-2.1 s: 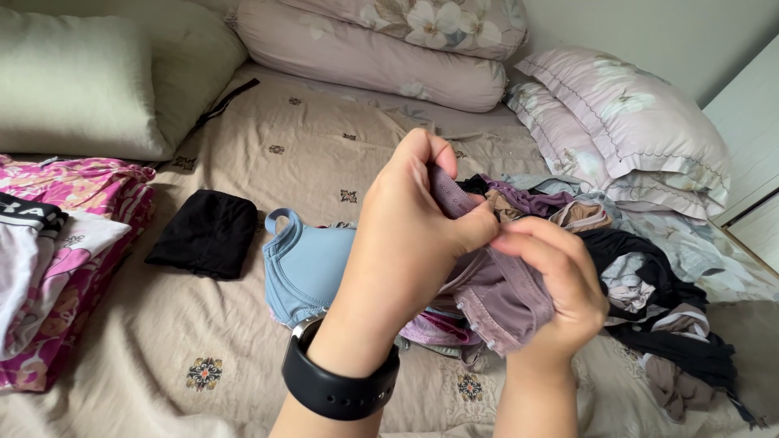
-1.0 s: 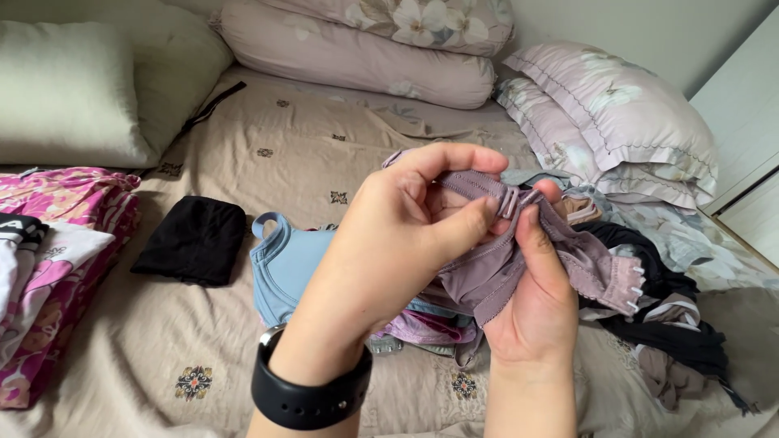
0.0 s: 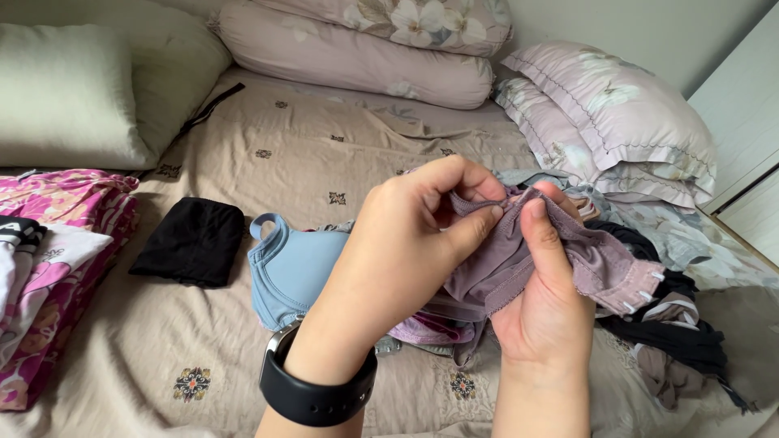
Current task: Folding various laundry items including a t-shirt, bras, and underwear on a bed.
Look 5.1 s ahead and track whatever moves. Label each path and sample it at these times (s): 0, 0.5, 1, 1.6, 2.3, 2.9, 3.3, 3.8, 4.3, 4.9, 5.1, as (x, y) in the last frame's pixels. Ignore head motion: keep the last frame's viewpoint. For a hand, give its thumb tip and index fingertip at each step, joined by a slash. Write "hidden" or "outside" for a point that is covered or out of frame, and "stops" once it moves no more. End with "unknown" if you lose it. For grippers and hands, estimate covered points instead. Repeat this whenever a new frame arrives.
mauve bra: (505, 255) (498, 256) (481, 261) (458, 265) (494, 264) (523, 260) (456, 242) (392, 274) (449, 295) (429, 282) (487, 275)
left hand: (492, 215)/(493, 196) (486, 214)/(490, 197) (469, 212)/(466, 200) (448, 200)/(447, 191) (319, 127)/(354, 112) (379, 159)/(384, 169) (336, 138)/(364, 137) (291, 218)/(311, 177) (462, 256)/(477, 228) (451, 286)/(474, 232) (481, 279)/(517, 212)
right hand: (539, 211)/(545, 192) (528, 207)/(536, 190) (502, 207)/(516, 196) (467, 213)/(479, 199) (563, 206)/(591, 200) (666, 225)/(700, 229) (577, 307)/(581, 291) (507, 305)/(504, 261) (480, 267)/(495, 236) (496, 280)/(495, 262) (532, 281)/(539, 255)

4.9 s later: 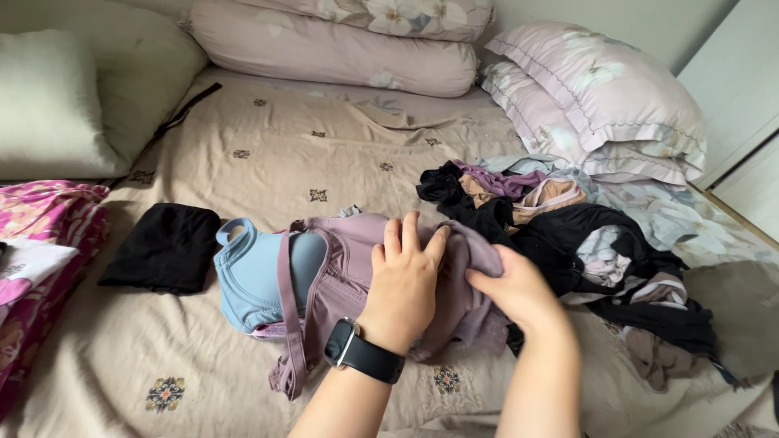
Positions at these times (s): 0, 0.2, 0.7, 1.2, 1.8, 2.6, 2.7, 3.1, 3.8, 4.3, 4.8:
mauve bra: (402, 277) (453, 268) (506, 183) (425, 202) (353, 189) (378, 198) (390, 204) (368, 229) (344, 267) (350, 261) (349, 256)
stack of blue, pink and grey bras: (274, 280) (274, 280) (274, 280) (274, 280) (274, 280) (274, 280) (274, 280) (274, 280) (274, 280) (314, 336) (296, 329)
left hand: (421, 281)/(442, 224) (446, 272)/(477, 201) (365, 169)/(346, 109) (309, 197)/(303, 177) (233, 167)/(257, 150) (260, 190)/(282, 167) (277, 198)/(297, 176) (261, 199)/(289, 195) (253, 272)/(234, 272) (267, 277)/(227, 280) (274, 284)/(234, 282)
right hand: (471, 271)/(471, 253) (500, 271)/(508, 245) (664, 243)/(690, 234) (537, 209)/(554, 232) (501, 209)/(489, 199) (508, 223)/(490, 200) (513, 231)/(499, 204) (486, 224)/(465, 212) (433, 270)/(442, 260) (428, 295)/(407, 314) (374, 269)/(358, 273)

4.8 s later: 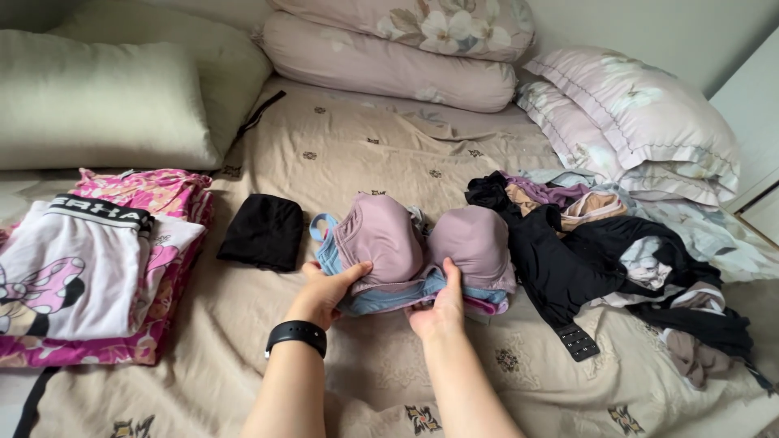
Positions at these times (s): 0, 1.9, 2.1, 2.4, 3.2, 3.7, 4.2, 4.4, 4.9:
mauve bra: (426, 243) outside outside outside hidden hidden hidden hidden hidden
stack of blue, pink and grey bras: (408, 292) outside outside outside hidden hidden hidden hidden hidden
black lace bra: (560, 262) (560, 262) (560, 262) (560, 262) (560, 262) (529, 255) (647, 197) (597, 229) (478, 208)
right hand: (450, 254)/(428, 259) outside outside outside (709, 303)/(719, 293) (498, 239)/(517, 237) (693, 195)/(691, 170) (699, 201)/(684, 188) (604, 216)/(600, 198)

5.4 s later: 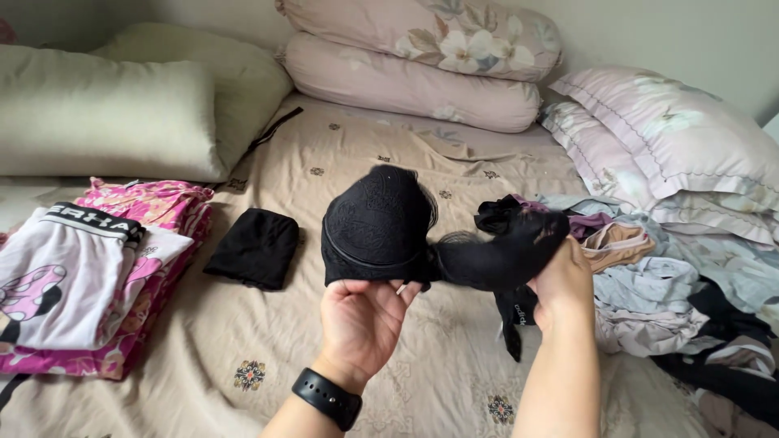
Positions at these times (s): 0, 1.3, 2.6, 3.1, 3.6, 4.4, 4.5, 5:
black lace bra: (426, 243) (422, 236) outside outside hidden hidden hidden hidden
grey underwear: (404, 252) (404, 252) (404, 252) (404, 252) (404, 252) (418, 244) (418, 237) (427, 215)
black sock: (516, 314) (516, 314) (516, 314) (516, 314) (516, 314) (560, 248) (559, 249) (542, 259)
left hand: (357, 267)/(389, 237) (355, 255)/(419, 241) outside outside (98, 137)/(67, 136) (406, 271)/(403, 263) (402, 251)/(395, 250) (424, 204)/(412, 177)
right hand: (557, 233)/(538, 229) (480, 224)/(469, 192) unknown

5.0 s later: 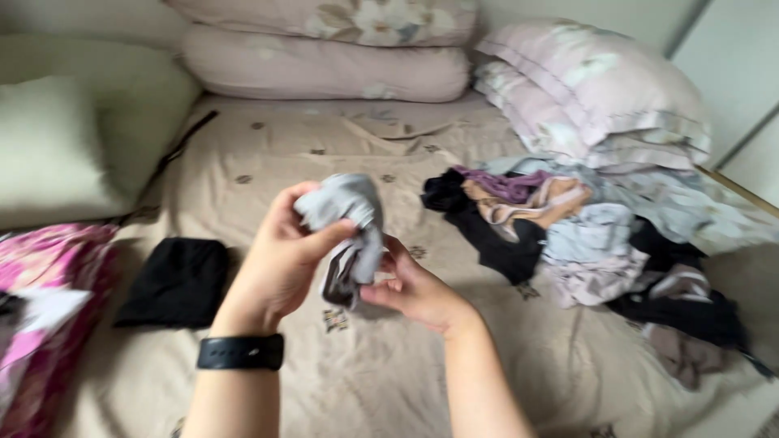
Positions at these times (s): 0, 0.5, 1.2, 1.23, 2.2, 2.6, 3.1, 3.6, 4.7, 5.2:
grey underwear: (347, 231) (314, 256) (335, 328) (335, 328) (284, 320) (327, 310) (317, 316) (347, 280) (325, 345) (347, 294)
left hand: (341, 219)/(323, 188) (190, 184)/(170, 176) (309, 237)/(328, 218) (336, 250)/(349, 224) (376, 323)/(360, 297) (317, 342)/(323, 304) (301, 274)/(308, 271) (345, 221)/(362, 235) (341, 242)/(331, 226) (304, 235)/(302, 218)
right hand: (364, 293)/(367, 234) (443, 220)/(446, 214) (424, 263)/(424, 251) (417, 282)/(416, 270) (373, 358)/(360, 325) (391, 342)/(380, 298) (335, 320)/(333, 300) (355, 282)/(365, 260) (354, 272)/(349, 239) (430, 210)/(427, 200)

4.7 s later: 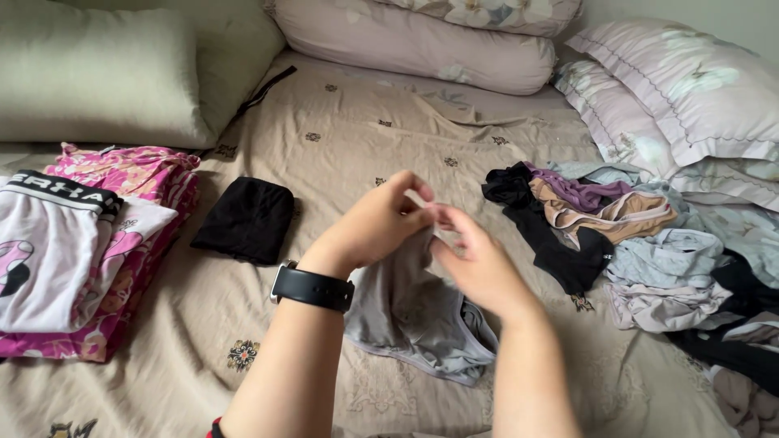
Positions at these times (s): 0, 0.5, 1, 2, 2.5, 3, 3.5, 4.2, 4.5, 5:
grey underwear: (411, 304) (443, 261) (461, 267) (456, 249) (475, 268) (496, 295) (451, 269) (469, 268) (439, 253) (467, 269)
left hand: (429, 213)/(420, 197) (396, 200)/(395, 183) (413, 226)/(416, 228) (368, 184)/(369, 198) (378, 165)/(371, 161) (424, 258)/(432, 262) (312, 178)/(326, 210) (362, 150)/(354, 138) (328, 126)/(326, 115) (365, 193)/(369, 196)
right hand: (432, 245)/(431, 214) (522, 200)/(521, 190) (609, 209)/(618, 204) (639, 227)/(644, 222) (643, 219)/(634, 210) (701, 221)/(676, 204) (675, 240)/(669, 235) (646, 250)/(647, 218) (605, 233)/(592, 221) (659, 237)/(659, 235)

